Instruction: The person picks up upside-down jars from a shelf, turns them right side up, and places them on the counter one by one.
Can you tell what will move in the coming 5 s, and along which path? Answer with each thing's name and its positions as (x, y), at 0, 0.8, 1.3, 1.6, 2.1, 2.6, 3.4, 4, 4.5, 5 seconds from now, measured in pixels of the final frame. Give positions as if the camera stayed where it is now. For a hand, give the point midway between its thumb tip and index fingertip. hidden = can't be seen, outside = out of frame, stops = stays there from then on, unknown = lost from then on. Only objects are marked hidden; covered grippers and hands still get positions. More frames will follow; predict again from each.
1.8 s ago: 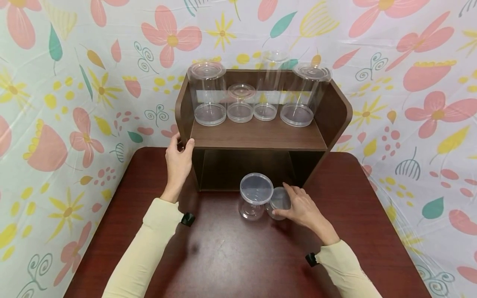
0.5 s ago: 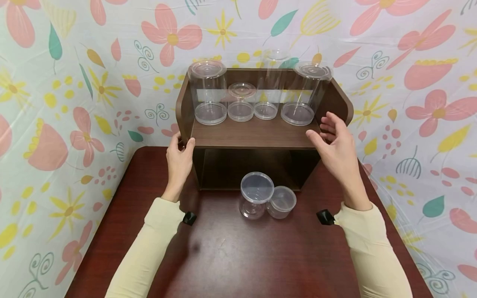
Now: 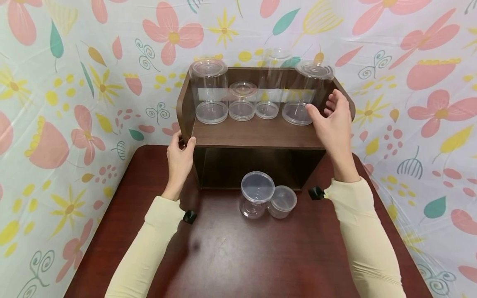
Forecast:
large clear plastic jar with lid: (306, 94) (306, 94) (304, 93) (304, 93) (306, 95) (309, 100) (319, 116) (318, 136) (312, 156) (300, 173)
right hand: (329, 96) (328, 68) (316, 68) (313, 71) (314, 72) (322, 77) (345, 94) (362, 121) (361, 145) (345, 163)

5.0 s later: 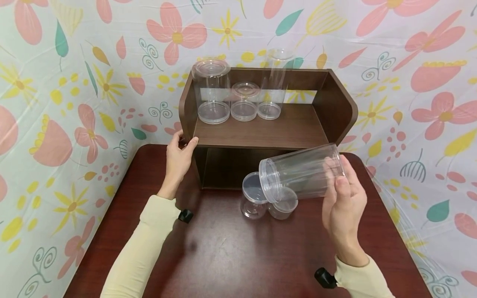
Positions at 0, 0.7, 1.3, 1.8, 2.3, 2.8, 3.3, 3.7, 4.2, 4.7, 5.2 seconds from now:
large clear plastic jar with lid: (301, 174) (280, 182) (271, 182) (266, 181) (261, 181) (256, 182) (254, 181) (247, 177) (231, 172) (219, 166) (211, 168)
left hand: (200, 134) (200, 134) (194, 144) (217, 165) (236, 182) (244, 188) (244, 187) (233, 179) (213, 168) (202, 161) (202, 158)
right hand: (347, 165) (322, 171) (311, 172) (306, 171) (300, 170) (294, 172) (292, 172) (301, 168) (339, 158) (345, 142) (336, 139)

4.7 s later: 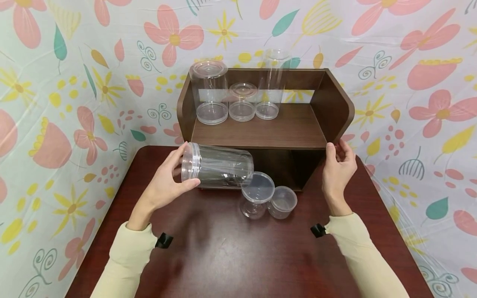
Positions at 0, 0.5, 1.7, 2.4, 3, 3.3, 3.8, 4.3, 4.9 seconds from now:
large clear plastic jar with lid: (217, 166) (209, 168) (220, 186) (225, 195) stops
left hand: (200, 161) (200, 159) (227, 178) (234, 186) (237, 187) (238, 187) (238, 184) (234, 156) (214, 71)

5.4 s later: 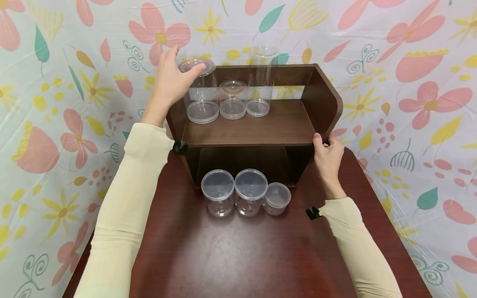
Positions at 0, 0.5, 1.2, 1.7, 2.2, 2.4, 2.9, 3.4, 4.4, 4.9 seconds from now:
large clear plastic jar with lid: (200, 91) (200, 91) (200, 90) (200, 91) (200, 94) (200, 97) (205, 104) (214, 121) (231, 147) (237, 150)
left hand: (198, 53) (203, 56) (207, 63) (206, 64) (202, 64) (200, 67) (197, 78) (200, 97) (216, 124) (219, 129)

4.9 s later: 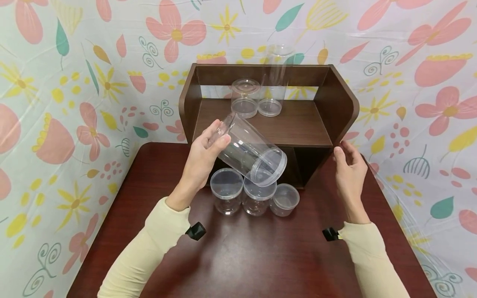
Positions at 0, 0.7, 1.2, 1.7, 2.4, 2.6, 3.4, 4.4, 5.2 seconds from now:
large clear plastic jar with lid: (249, 150) (257, 156) (263, 165) (266, 170) (271, 172) (275, 174) (306, 171) (363, 155) (365, 162)
left hand: (232, 128) (236, 138) (240, 146) (244, 153) (245, 158) (238, 156) (202, 145) (197, 129) (202, 129)
right hand: (347, 144) (313, 170) (293, 180) (287, 183) (295, 180) (302, 179) (336, 172) (404, 151) (396, 155)

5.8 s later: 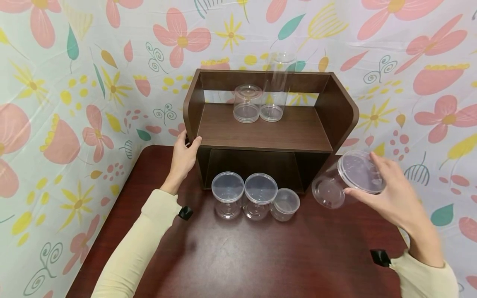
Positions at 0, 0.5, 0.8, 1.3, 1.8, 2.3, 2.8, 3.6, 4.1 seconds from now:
large clear plastic jar with lid: (346, 180) (330, 188) (326, 191) (320, 195) (317, 196) stops
right hand: (367, 172) (347, 182) (342, 185) (335, 189) (330, 190) (328, 191) (327, 192) (338, 177) (340, 144)

